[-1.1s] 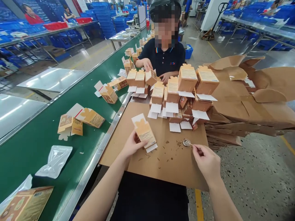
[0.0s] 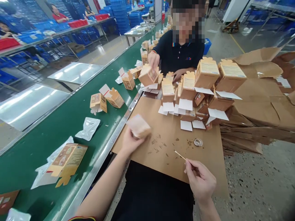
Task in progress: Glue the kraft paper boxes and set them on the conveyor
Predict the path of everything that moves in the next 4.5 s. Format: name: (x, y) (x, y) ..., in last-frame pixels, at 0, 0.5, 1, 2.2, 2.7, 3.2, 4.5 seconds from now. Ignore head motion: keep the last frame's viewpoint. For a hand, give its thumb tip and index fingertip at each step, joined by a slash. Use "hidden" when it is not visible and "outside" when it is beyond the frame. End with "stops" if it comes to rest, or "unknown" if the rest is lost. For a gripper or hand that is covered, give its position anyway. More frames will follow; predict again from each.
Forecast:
cotton swab glue stick: (181, 156) (188, 155) (205, 147) (173, 151) (182, 155) (189, 151) (209, 152)
kraft paper box: (139, 127) (139, 67) stops
kraft paper box: hidden (155, 95) hidden (157, 136) (140, 116) (119, 90) (119, 90)
left hand: (145, 136)/(137, 126) (111, 129)/(89, 124) unknown
right hand: (187, 161)/(184, 163) (195, 162)/(194, 164) (213, 153)/(209, 154) (179, 154)/(175, 157) (188, 160)/(185, 162) (195, 155)/(194, 158) (216, 158)/(212, 159)

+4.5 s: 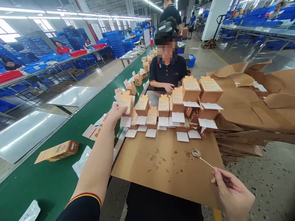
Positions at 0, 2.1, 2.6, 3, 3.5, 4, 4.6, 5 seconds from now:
cotton swab glue stick: (206, 163) (182, 169) (197, 165) (212, 168) (199, 155) (170, 171) (185, 177) (182, 172)
kraft paper box: (125, 103) (82, 158) (108, 121) stops
kraft paper box: hidden (142, 105) (142, 105) (129, 111) (160, 145) (161, 148) (162, 158) (87, 155)
left hand: (127, 108)/(121, 104) (98, 158)/(80, 157) (139, 108)/(134, 106) (139, 116)/(128, 109) (163, 156)/(158, 145) (165, 158)/(157, 146) (165, 170)/(162, 155) (102, 156)/(87, 154)
right hand: (214, 168)/(212, 170) (189, 176)/(188, 177) (204, 172)/(203, 175) (218, 175)/(215, 177) (206, 159)/(202, 162) (174, 170)/(170, 175) (193, 183)/(191, 186) (190, 177)/(188, 180)

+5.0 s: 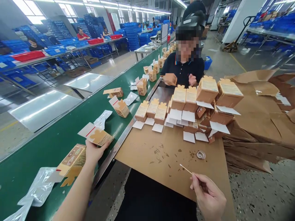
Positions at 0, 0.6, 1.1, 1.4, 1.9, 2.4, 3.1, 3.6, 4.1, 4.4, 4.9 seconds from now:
cotton swab glue stick: (186, 169) (199, 170) (209, 174) (213, 160) (194, 164) (180, 167) (189, 174) (194, 168) (207, 171) (210, 161) (206, 158)
kraft paper box: (98, 136) (145, 88) stops
kraft paper box: (142, 111) (142, 111) (132, 109) (150, 135) (169, 144) (169, 144) (111, 139) (133, 112) stops
kraft paper box: hidden (161, 104) (161, 104) (161, 104) (161, 104) (161, 104) (161, 104) (161, 104) (159, 106) (153, 135) (154, 147)
left hand: (110, 141)/(97, 137) (120, 124)/(111, 115) (135, 115)/(128, 111) (148, 144)/(148, 133) (170, 154)/(164, 142) (171, 160)/(166, 145) (125, 144)/(111, 140) (113, 132)/(102, 129) (151, 108)/(152, 109) (152, 135)/(147, 121) (155, 157)/(154, 148)
right hand: (194, 175)/(191, 178) (206, 179)/(205, 180) (217, 183)/(214, 183) (222, 165)/(217, 168) (201, 169)/(197, 170) (187, 171)/(182, 174) (196, 181)/(193, 184) (201, 175)/(199, 178) (216, 179)/(212, 180) (219, 168)/(214, 170) (212, 159)/(208, 163)

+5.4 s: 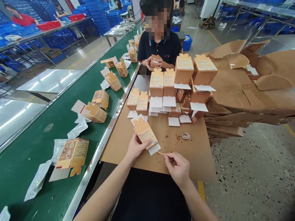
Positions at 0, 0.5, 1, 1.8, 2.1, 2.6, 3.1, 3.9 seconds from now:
cotton swab glue stick: (161, 153) (171, 153) (177, 154) (172, 148) (191, 151) (197, 147) (191, 139) (175, 152)
kraft paper box: (145, 132) (149, 139) (112, 148) (63, 151) (106, 87) stops
kraft paper box: hidden hidden (137, 101) (137, 101) (137, 101) (137, 103) (145, 135) (151, 143)
left hand: (152, 140)/(145, 134) (156, 150)/(147, 138) (129, 149)/(118, 146) (92, 146)/(69, 149) (83, 156)/(55, 164) (136, 105)/(132, 104) (150, 143)/(143, 134) (156, 150)/(148, 138)
right hand: (168, 154)/(165, 158) (177, 156)/(174, 159) (183, 158)/(181, 160) (177, 152)/(178, 153) (195, 155)/(195, 156) (204, 151)/(201, 152) (196, 141)/(193, 144) (181, 155)/(177, 158)

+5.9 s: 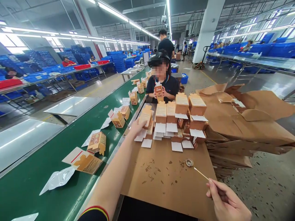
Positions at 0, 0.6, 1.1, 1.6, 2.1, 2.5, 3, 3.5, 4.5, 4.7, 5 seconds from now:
cotton swab glue stick: (201, 174) (192, 164) (164, 181) (180, 185) (184, 183) (176, 175) (190, 171) (199, 174) (169, 177) (176, 178) (176, 180)
kraft paper box: (146, 117) (153, 157) (154, 154) (156, 168) (109, 164) (80, 164) (109, 131) stops
kraft paper box: hidden hidden hidden hidden hidden (148, 116) (148, 116) (127, 120) (154, 154) (156, 159) (158, 167)
left hand: (148, 119)/(144, 119) (158, 169)/(153, 162) (159, 166)/(152, 157) (160, 180)/(152, 164) (123, 168)/(112, 163) (96, 165)/(77, 167) unknown
right hand: (209, 180)/(206, 180) (197, 165)/(194, 169) (167, 181)/(162, 186) (188, 191)/(184, 194) (191, 188)/(190, 190) (182, 180)/(183, 183) (197, 178)/(197, 180) (206, 179)/(204, 181) (173, 179)/(169, 184) (183, 181)/(180, 185) (183, 183)/(181, 188)

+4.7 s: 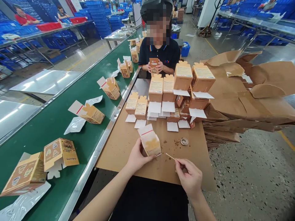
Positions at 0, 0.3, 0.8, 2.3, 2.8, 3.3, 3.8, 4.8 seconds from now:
cotton swab glue stick: (171, 157) (171, 159) (169, 157) (190, 156) (192, 157) (188, 144) (160, 156) (177, 161)
kraft paper box: (150, 141) (153, 149) hidden (73, 129) stops
kraft paper box: (132, 103) (132, 103) (132, 103) hidden (125, 102) (150, 141) (149, 137) hidden
right hand: (177, 160)/(174, 163) (178, 162)/(175, 165) (174, 161)/(176, 161) (198, 161)/(195, 161) (200, 163)/(196, 163) (192, 144)/(189, 148) (162, 157)/(159, 162) (185, 165)/(183, 167)

